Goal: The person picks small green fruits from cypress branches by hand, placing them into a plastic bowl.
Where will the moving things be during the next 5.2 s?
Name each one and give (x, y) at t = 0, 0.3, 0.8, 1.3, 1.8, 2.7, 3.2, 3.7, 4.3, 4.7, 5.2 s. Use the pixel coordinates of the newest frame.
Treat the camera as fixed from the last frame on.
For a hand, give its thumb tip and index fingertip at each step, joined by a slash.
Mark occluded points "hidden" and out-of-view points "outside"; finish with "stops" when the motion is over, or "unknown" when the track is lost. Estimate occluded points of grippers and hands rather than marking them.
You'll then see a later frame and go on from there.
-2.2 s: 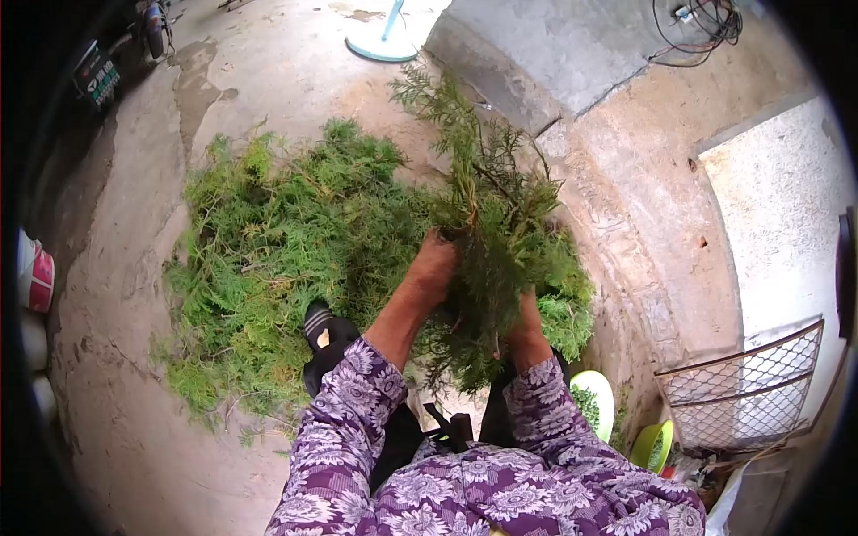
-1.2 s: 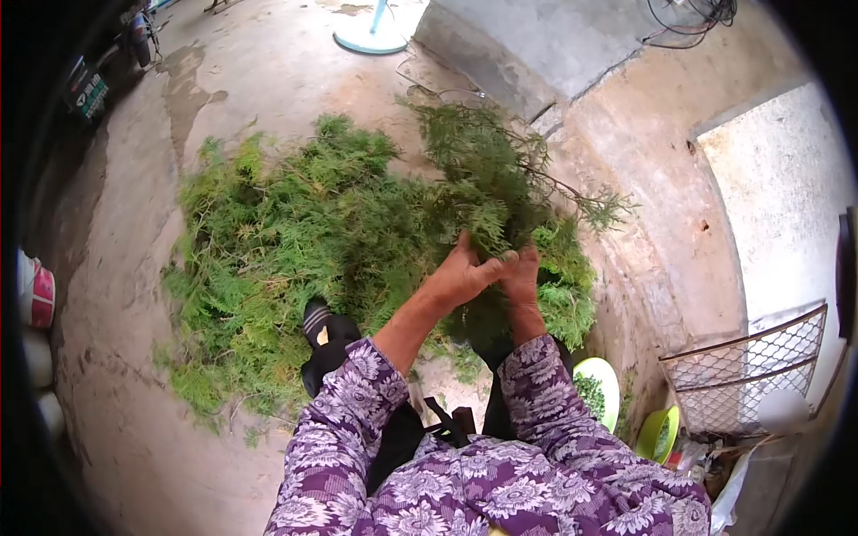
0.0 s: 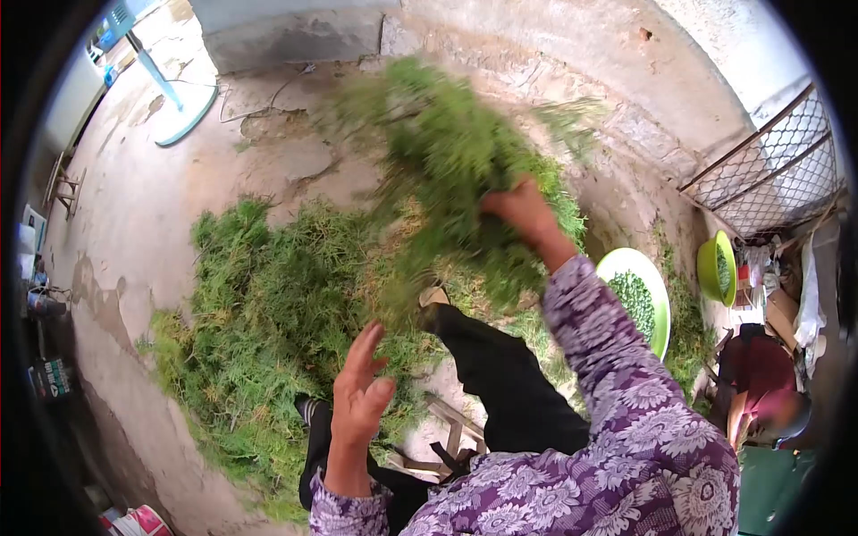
bunch of cypress sprigs: (456, 174) (541, 112) (501, 169) hidden hidden hidden hidden hidden hidden hidden hidden
bunch of cypress sprigs: hidden hidden hidden hidden hidden hidden hidden hidden hidden (327, 238) (311, 265)
left hand: (388, 382)/(376, 327) (395, 371)/(379, 338) (403, 352)/(387, 346) (416, 362)/(394, 344) (415, 391)/(398, 358) (413, 409)/(394, 369) (397, 403)/(380, 361) (401, 395)/(385, 357) (389, 394)/(372, 358) (378, 403)/(356, 366) (355, 413)/(336, 379)
right hand: (482, 199)/(483, 180) (551, 130)/(558, 121) (533, 176)/(559, 166) (523, 191)/(540, 172) (406, 340)/(393, 332) (443, 264)/(465, 261) (458, 271)/(471, 263) (390, 244)/(398, 229) (324, 280)/(326, 254) (315, 248)/(327, 219) (324, 269)/(321, 255)

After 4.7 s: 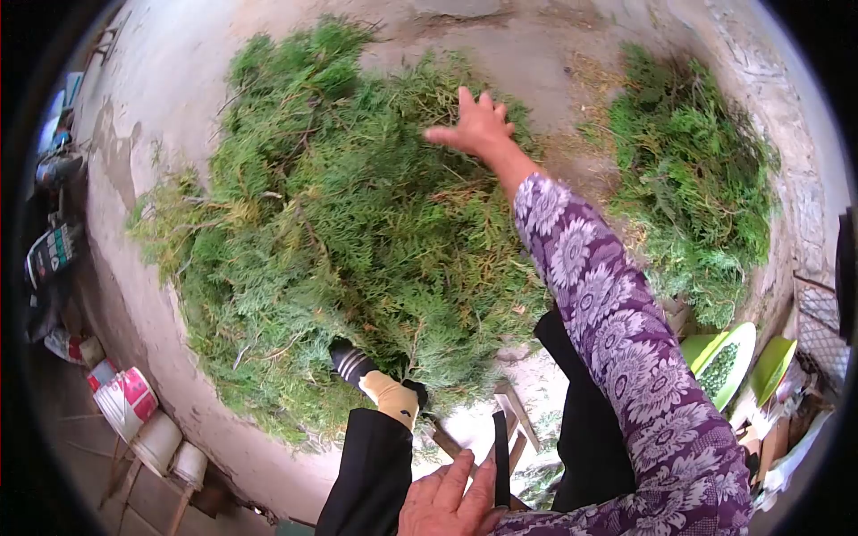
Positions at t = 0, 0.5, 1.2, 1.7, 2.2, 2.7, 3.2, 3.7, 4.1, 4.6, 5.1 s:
bunch of cypress sprigs: (463, 121) (419, 155) (356, 199) (365, 226) (403, 417) outside outside outside outside outside outside
left hand: (493, 510)/(487, 463) (460, 531)/(453, 497) outside outside outside outside outside outside outside outside outside
right hand: (438, 131)/(471, 90) (441, 171)/(443, 145) (356, 289)/(373, 208) (378, 280)/(397, 248) (451, 469)/(462, 420) outside outside outside unknown

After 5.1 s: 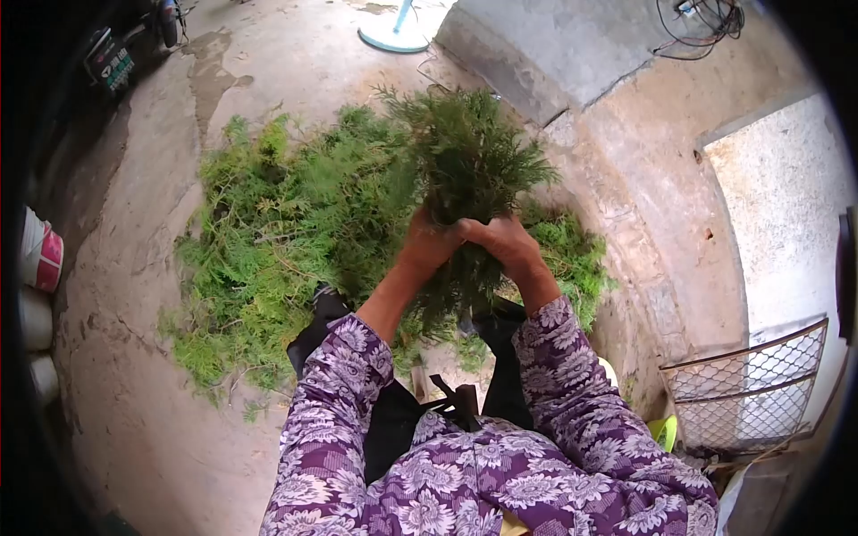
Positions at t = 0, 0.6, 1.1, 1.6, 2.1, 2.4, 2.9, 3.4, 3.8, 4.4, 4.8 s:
bunch of cypress sprigs: (469, 201) (501, 222) (533, 244) (544, 241) (511, 246) (499, 250) (502, 248) (488, 256) (489, 256) (461, 328) (472, 320)
left hand: (469, 225)/(465, 203) (496, 243)/(487, 221) (437, 191)/(435, 197) (458, 222)/(451, 230) (459, 226)/(459, 219) (448, 242)/(453, 229) (506, 270)/(508, 238) (488, 275)/(495, 256) (482, 265)/(488, 248) (488, 325)/(497, 315) (493, 299)/(492, 292)
right hand: (458, 227)/(463, 215) (496, 221)/(491, 211) (560, 237)/(552, 233) (592, 246)/(573, 238) (525, 260)/(518, 254) (514, 263)/(506, 249) (511, 249)/(499, 234) (499, 276)/(490, 257) (530, 320)/(527, 257) (500, 302)/(469, 276) (524, 300)/(515, 286)

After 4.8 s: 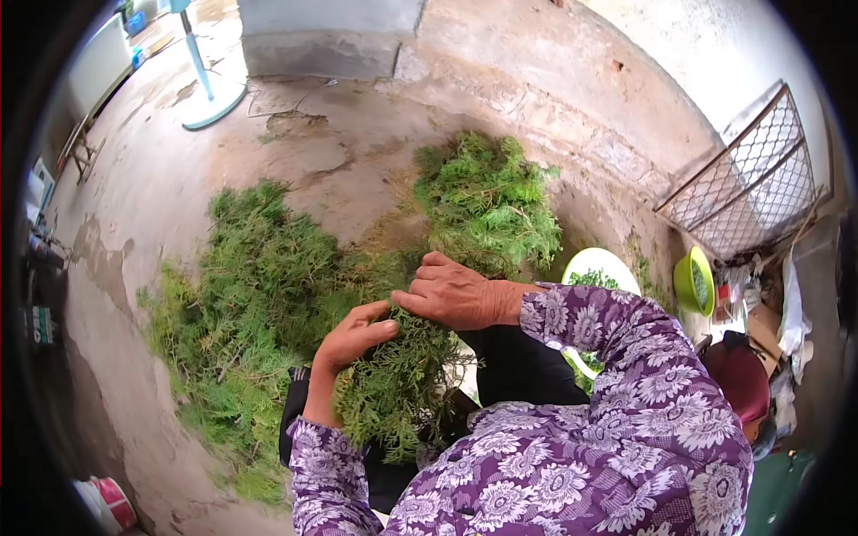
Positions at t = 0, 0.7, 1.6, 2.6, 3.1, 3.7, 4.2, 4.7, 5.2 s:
bunch of cypress sprigs: (395, 348) (525, 157) (490, 181) hidden hidden hidden hidden hidden hidden
bunch of cypress sprigs: hidden hidden hidden (360, 320) (360, 320) (347, 311) (333, 304) (309, 231) (296, 222)
left hand: (393, 326)/(398, 308) (351, 269)/(361, 274) (413, 272)/(407, 276) (357, 301)/(339, 289) (300, 350)/(286, 334) (257, 375)/(250, 363) (259, 374)/(247, 364) (264, 370)/(261, 351) (266, 351)/(259, 346)
right hand: (425, 304)/(406, 298) (537, 183)/(545, 168) (501, 198)/(523, 193) (375, 228)/(386, 225) (392, 322)/(406, 312) (369, 320)/(369, 326) (354, 303)/(357, 303) (312, 197)/(316, 206) (280, 196)/(278, 190)

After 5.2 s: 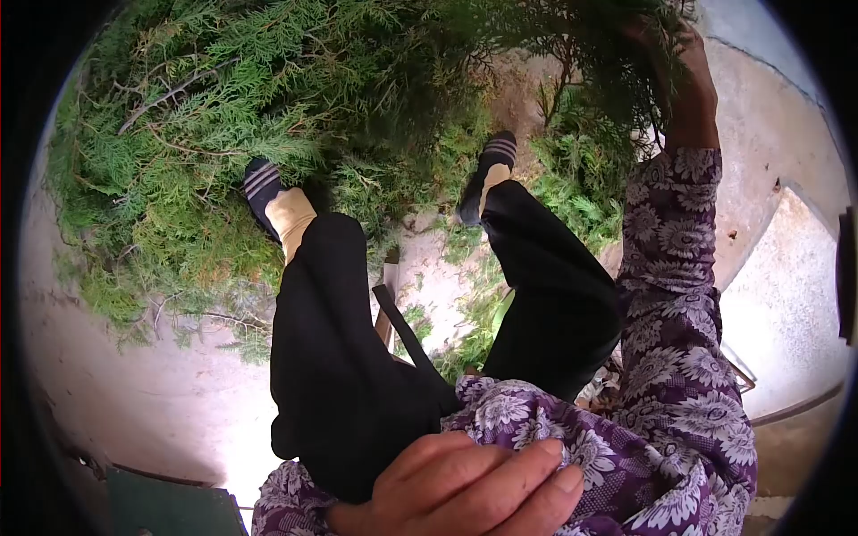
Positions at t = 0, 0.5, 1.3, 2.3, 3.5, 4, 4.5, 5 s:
bunch of cypress sprigs: (590, 47) (611, 62) (558, 22) (408, 37) hidden hidden hidden hidden
left hand: (581, 477)/(580, 467) (580, 473)/(573, 461) (581, 462)/(581, 449) (561, 501)/(568, 501) (566, 478)/(583, 460) (554, 491)/(571, 485) (569, 490)/(589, 491) (567, 510)/(591, 496)
right hand: (643, 19)/outside outside outside (451, 34)/(463, 13) (342, 68)/(401, 16) (417, 45)/(429, 26) (463, 90)/(479, 50) outside

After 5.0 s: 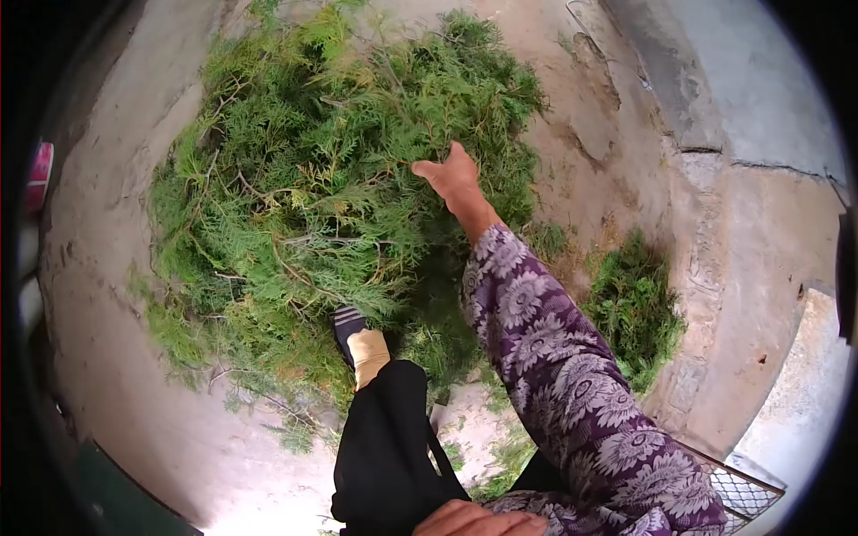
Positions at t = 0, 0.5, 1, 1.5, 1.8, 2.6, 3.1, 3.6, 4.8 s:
small cypress sprig: (449, 141) (575, 206) (663, 119) (428, 71) (389, 84) hidden hidden hidden hidden
forked cypress branch with yellowed tips: (399, 78) (399, 78) (399, 78) (399, 78) (433, 66) (454, 189) stops
left hand: outside/(547, 524) outside outside/(551, 519) (544, 508)/(555, 491) (540, 504)/(547, 490) (567, 492)/(565, 474) (583, 452)/(580, 428) (577, 487)/(580, 464) (622, 419)/(609, 399)
right hand: (417, 165)/(458, 143) (581, 235)/(574, 226) (653, 142)/(652, 134) (443, 108)/(456, 101) (426, 115)/(431, 112) (561, 217)/(565, 210) (543, 217)/(545, 213) (623, 415)/(618, 415) (567, 492)/(571, 490)

